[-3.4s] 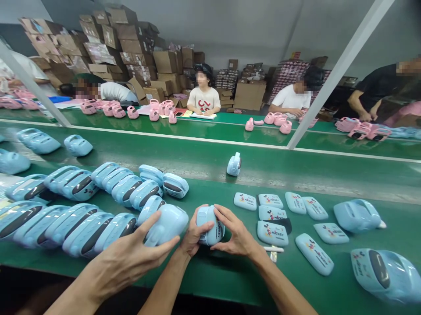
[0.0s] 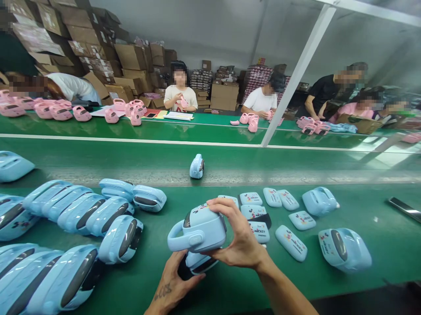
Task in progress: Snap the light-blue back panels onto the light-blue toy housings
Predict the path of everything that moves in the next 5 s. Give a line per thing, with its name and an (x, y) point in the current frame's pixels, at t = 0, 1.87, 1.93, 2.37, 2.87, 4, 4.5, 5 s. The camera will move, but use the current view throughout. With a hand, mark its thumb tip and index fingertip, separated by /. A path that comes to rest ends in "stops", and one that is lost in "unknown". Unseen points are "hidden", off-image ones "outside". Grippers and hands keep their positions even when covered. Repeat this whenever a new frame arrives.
light-blue toy housing with handle: (201, 261) hidden hidden (195, 254) (198, 252) (188, 240) (186, 236) (185, 230)
light-blue toy housing with handle: (199, 228) (365, 219) (404, 224) (362, 238) (369, 239) (369, 239) hidden hidden
right hand: (201, 251)/(208, 210) (367, 233)/(340, 211) (395, 234)/(374, 214) (357, 244)/(372, 250) (361, 266)/(381, 249) (189, 249)/(196, 222) (198, 219)/(189, 222) (193, 204)/(193, 214)

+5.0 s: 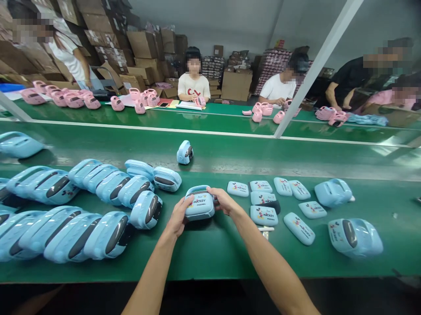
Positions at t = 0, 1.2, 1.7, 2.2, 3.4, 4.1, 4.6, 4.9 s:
light-blue toy housing with handle: (199, 204) hidden (210, 148) stops
light-blue toy housing with handle: (185, 153) (185, 153) (185, 153) (187, 159) (203, 190) (221, 194) stops
light-blue Mickey back panel: (238, 189) (238, 189) hidden hidden (242, 173) (261, 151) (270, 146) (256, 151)
black foam pad: hidden hidden hidden hidden (231, 188) (231, 188) (237, 189) (224, 159)
left hand: (194, 196)/(196, 196) (193, 223)/(196, 216) unknown

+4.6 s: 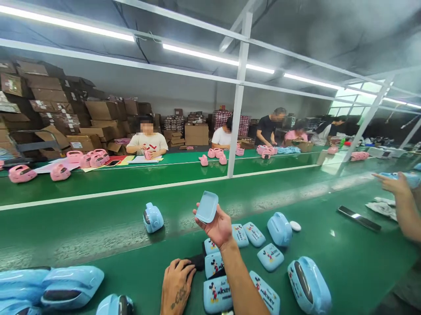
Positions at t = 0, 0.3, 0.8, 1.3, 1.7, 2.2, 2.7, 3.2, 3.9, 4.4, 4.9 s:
light-blue toy housing with handle: (116, 306) (116, 306) (116, 306) (116, 306) (116, 306) (116, 306) outside outside outside outside outside
light-blue Mickey back panel: (207, 207) (195, 216) (176, 230) (174, 231) (173, 233) (174, 235) (173, 249) (158, 260) (149, 277) outside outside
black foam pad: (197, 262) (174, 225) (180, 232) (178, 230) (177, 232) (178, 233) (177, 247) (165, 256) (157, 272) hidden hidden
left hand: (196, 266)/(195, 267) (170, 235)/(171, 236) (184, 245)/(185, 230) (186, 248)/(185, 232) (182, 250)/(184, 229) outside outside/(94, 306) outside outside outside/(82, 307) outside/(93, 307)
right hand: (215, 203)/(204, 201) (203, 211)/(196, 210) (184, 224)/(174, 229) (184, 225)/(173, 227) (184, 226)/(171, 229) (185, 225)/(170, 229) (174, 239)/(170, 241) (169, 250)/(155, 251) (150, 284)/(146, 268) outside/(117, 288) outside/(107, 305)

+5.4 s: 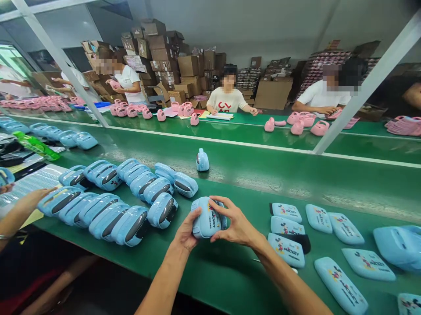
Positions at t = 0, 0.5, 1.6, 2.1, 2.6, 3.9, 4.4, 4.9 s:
light-blue toy housing with handle: (207, 218) (206, 217) (203, 226) (201, 225) (218, 215) (234, 163) (211, 158) (211, 158)
light-blue Mickey back panel: (210, 218) (200, 219) (211, 224) (210, 224) (216, 225) (234, 169) hidden hidden
white-handled screwdriver: (280, 266) (280, 266) (280, 266) (280, 266) (280, 266) (280, 266) (273, 286) (254, 247)
left hand: (203, 207)/(207, 204) (188, 208)/(208, 204) (204, 216)/(203, 204) (202, 214)/(203, 206) (213, 230)/(206, 201) (207, 223)/(209, 213) (264, 279)/(266, 280) (243, 242)/(247, 245)
right hand: (209, 247)/(207, 201) (218, 243)/(215, 191) (207, 258)/(202, 209) (202, 261)/(200, 207) (222, 232)/(224, 204) (239, 160)/(241, 158) (267, 222)/(264, 211) unknown

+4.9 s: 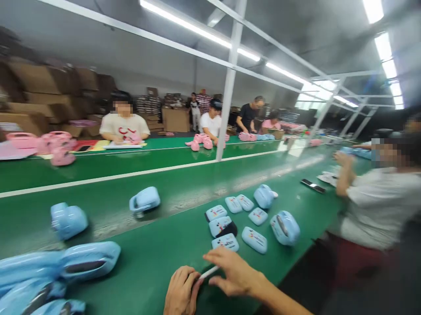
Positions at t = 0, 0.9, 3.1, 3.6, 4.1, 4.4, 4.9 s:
light-blue toy housing with handle: hidden (3, 299) (148, 267) (159, 266) (173, 266) stops
light-blue Mickey back panel: (226, 243) hidden (228, 232) (237, 238) (258, 238) (261, 237) (231, 240)
white-handled screwdriver: (209, 273) (175, 299) (186, 259) stops
left hand: (200, 279)/(204, 278) (185, 298)/(177, 274) (135, 272)/(137, 254) unknown

